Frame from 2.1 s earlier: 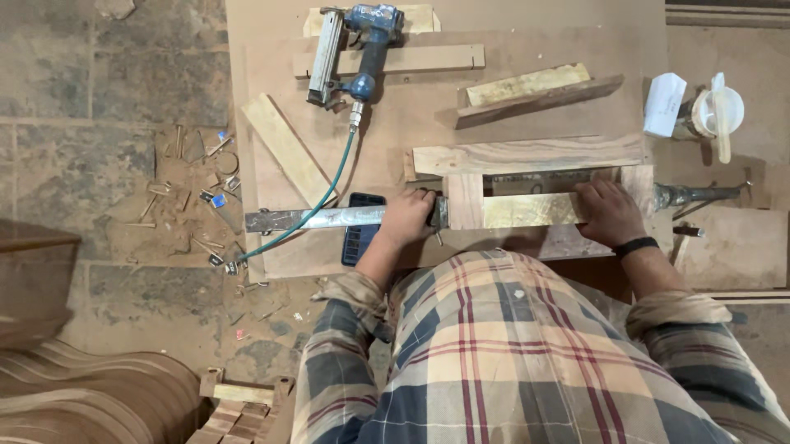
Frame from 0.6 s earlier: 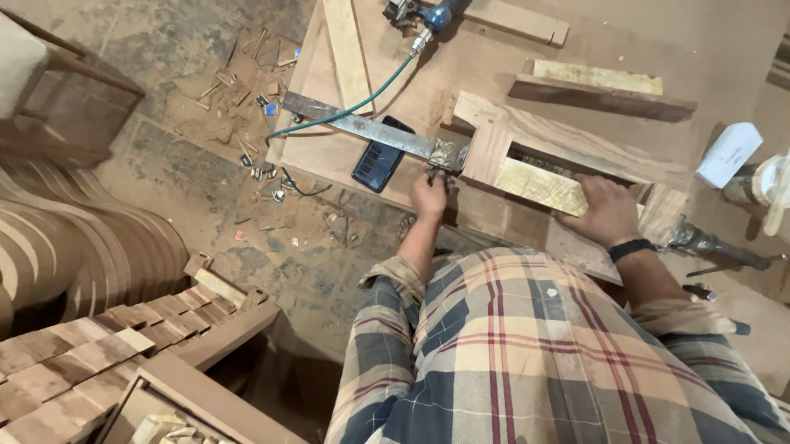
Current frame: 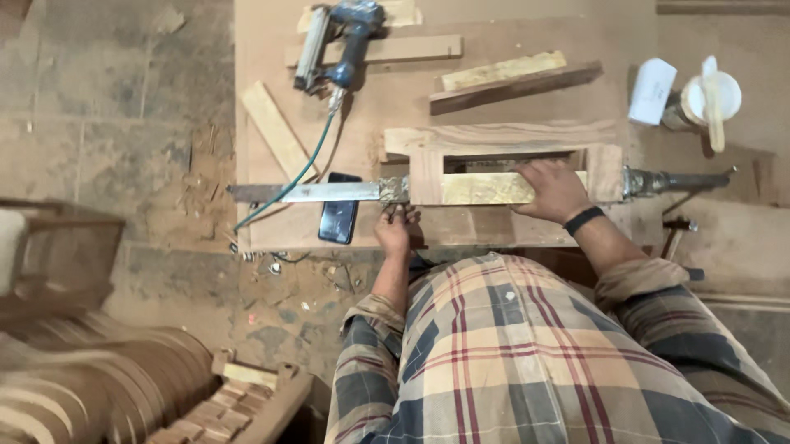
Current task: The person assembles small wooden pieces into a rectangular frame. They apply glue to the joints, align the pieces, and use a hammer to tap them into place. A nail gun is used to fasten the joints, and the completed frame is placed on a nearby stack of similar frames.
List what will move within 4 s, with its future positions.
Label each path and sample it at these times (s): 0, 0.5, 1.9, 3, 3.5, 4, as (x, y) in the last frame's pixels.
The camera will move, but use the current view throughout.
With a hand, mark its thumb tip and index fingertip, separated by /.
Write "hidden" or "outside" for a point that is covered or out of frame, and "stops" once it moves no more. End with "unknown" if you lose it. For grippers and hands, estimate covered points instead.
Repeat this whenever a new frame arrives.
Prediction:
dark wooden rail with yellow strip: (511, 83) (511, 83) (527, 234) (508, 228) stops
left hand: (399, 198)/(405, 195) (394, 204)/(403, 207) (458, 245)/(468, 240) (440, 232)/(428, 218) (439, 238)/(412, 216) (476, 239)/(486, 212)
right hand: (514, 210)/(516, 169) (512, 215)/(514, 170) (586, 262)/(577, 225) (566, 226)/(553, 223) (569, 221)/(565, 218) (557, 221)/(552, 227)

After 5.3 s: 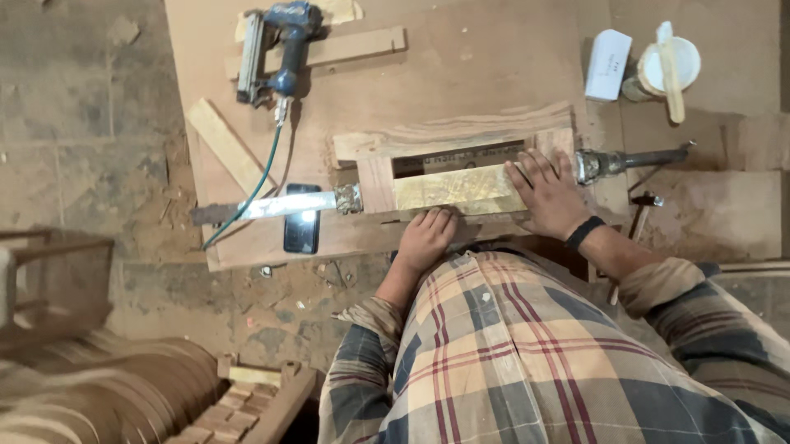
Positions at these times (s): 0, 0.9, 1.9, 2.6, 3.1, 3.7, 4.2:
long metal bar clamp: (349, 199) (349, 199) (349, 199) (338, 204) (379, 165) (340, 202) (346, 192)
left hand: (449, 231)/(456, 210) (440, 200)/(437, 161) (481, 211)/(485, 158) (475, 217)/(479, 164) (472, 228)/(474, 178) (479, 209)/(483, 176) (477, 205)/(484, 178)
right hand: (515, 220)/(508, 162) (518, 205)/(505, 163) (542, 152)/(541, 125) (654, 169)/(643, 183) (694, 121)/(695, 119) (670, 209)/(683, 194) (662, 221)/(675, 204)

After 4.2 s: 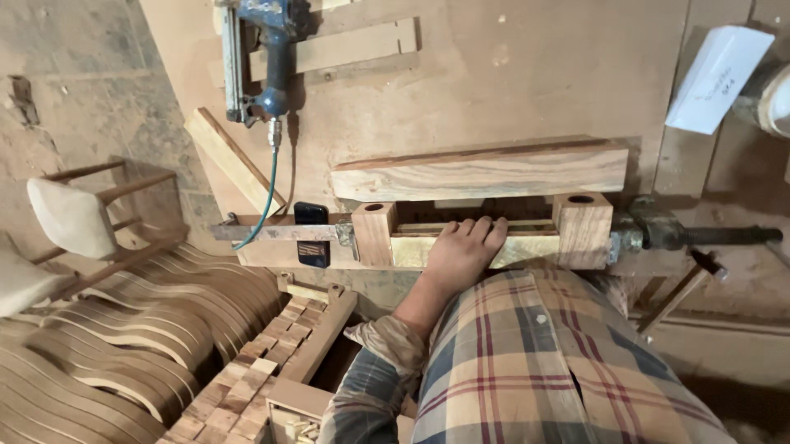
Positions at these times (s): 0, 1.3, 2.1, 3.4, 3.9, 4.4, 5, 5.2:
wooden-handled hammer: (673, 296) (673, 296) (673, 296) (449, 286) (430, 268) (418, 285) (420, 300) (437, 303)
long metal bar clamp: (346, 232) (354, 253) (351, 248) (316, 263) stops
left hand: (489, 248)/(501, 219) (502, 265)/(506, 216) (494, 260)/(503, 213) (418, 245)/(364, 196) (419, 247)/(365, 200) (416, 245)/(369, 193) (403, 240)/(362, 194) (408, 243)/(364, 196)
right hand: (724, 272)/(753, 250) outside/(769, 276) outside (489, 295)/(493, 293) (477, 279)/(489, 278) (481, 289)/(493, 279) (467, 285)/(489, 273) (490, 282)/(509, 280)

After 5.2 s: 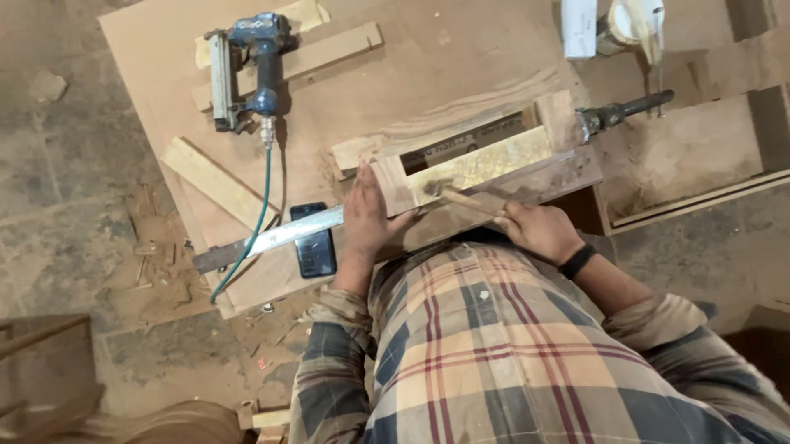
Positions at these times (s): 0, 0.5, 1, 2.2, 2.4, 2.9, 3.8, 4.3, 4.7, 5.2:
blue pneumatic nail gun: (248, 68) (248, 68) (248, 68) (248, 68) (248, 68) (248, 68) (311, 112) (479, 156) (499, 213) (498, 210)
wooden-handled hammer: (473, 205) (600, 162) (560, 171) (677, 186) (659, 169) (583, 186) stops
left hand: (412, 212)/(364, 164) (408, 188)/(353, 159) (392, 175)/(352, 157) (398, 222)/(359, 183) (392, 221)/(369, 186) (286, 170)/(284, 175) (347, 174)/(317, 146) (294, 270)/(287, 264) (315, 263)/(303, 262) (325, 251)/(319, 243)
right hand: (498, 221)/(512, 218) (587, 205)/(599, 210) (555, 211)/(565, 212) (608, 231)/(623, 232) (607, 213)/(631, 207) (550, 201)/(557, 191) (469, 216)/(468, 186) (480, 188)/(489, 182) (500, 233)/(511, 224) (515, 230)/(520, 234)

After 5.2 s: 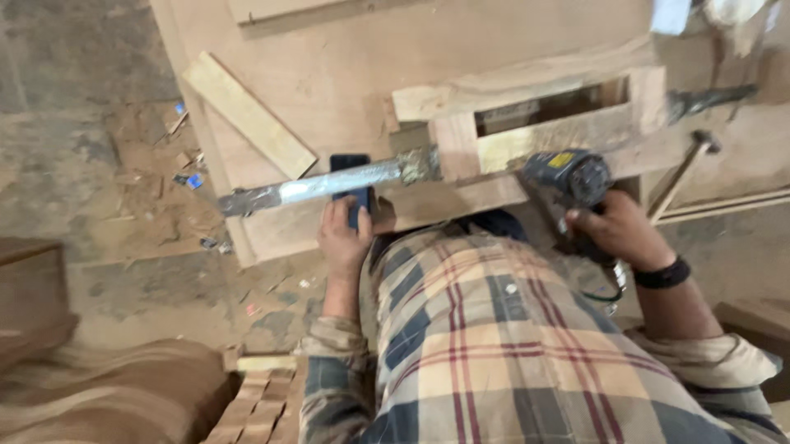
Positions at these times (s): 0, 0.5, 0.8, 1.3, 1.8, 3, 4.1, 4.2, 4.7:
blue pneumatic nail gun: (565, 191) (529, 177) (531, 176) (531, 162) (537, 151) (625, 212) (690, 117) stops
left hand: (361, 208)/(355, 200) (340, 236)/(324, 213) (338, 237)/(324, 213) (336, 234)/(325, 211) (337, 233)/(325, 211) (323, 224)/(319, 213) (529, 168)/(535, 115) (529, 167)/(535, 115) (541, 162)/(538, 114)
right hand: (571, 214)/(572, 218) (542, 199)/(556, 208) (545, 200)/(559, 209) (541, 181)/(557, 194) (550, 170)/(561, 180) (641, 226)/(622, 222) (697, 125)/(676, 150) (698, 126)/(680, 153) (696, 131)/(687, 161)

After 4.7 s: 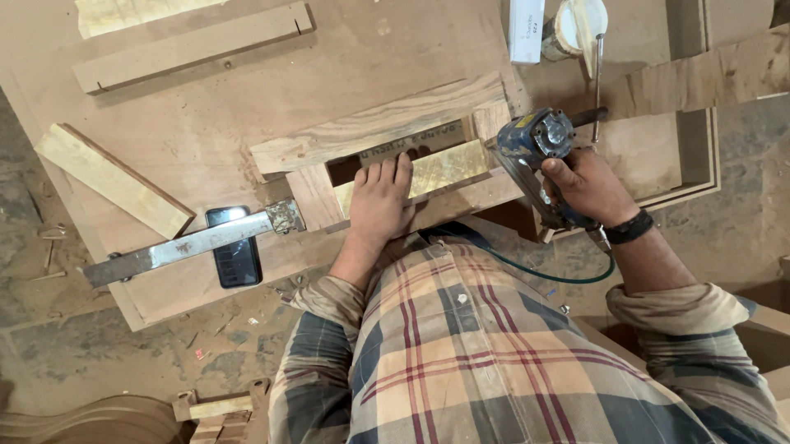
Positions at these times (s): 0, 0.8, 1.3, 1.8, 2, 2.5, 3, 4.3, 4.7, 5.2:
blue pneumatic nail gun: (536, 153) (550, 174) (552, 176) (510, 131) (424, 74) (170, 34) stops
long metal bar clamp: (285, 217) (285, 217) (285, 217) (285, 217) (285, 217) (285, 217) (285, 217) (305, 191) (303, 189) (298, 195)
left hand: (419, 199)/(404, 154) (415, 201)/(406, 153) (417, 202)/(406, 153) (406, 240)/(403, 221) (378, 260)/(378, 235) (159, 219)/(159, 210) (340, 216)/(335, 190) (464, 169)/(432, 144) (461, 172)/(438, 145) (461, 172)/(441, 135)
right hand: (547, 162)/(555, 187) (564, 182)/(560, 198) (562, 189)/(560, 204) (574, 124)/(501, 128) (502, 58)/(428, 90) (233, 140)/(202, 115) (492, 247)/(485, 244) (585, 11)/(570, 31) (607, 176)/(596, 194) (575, 80)/(569, 93)

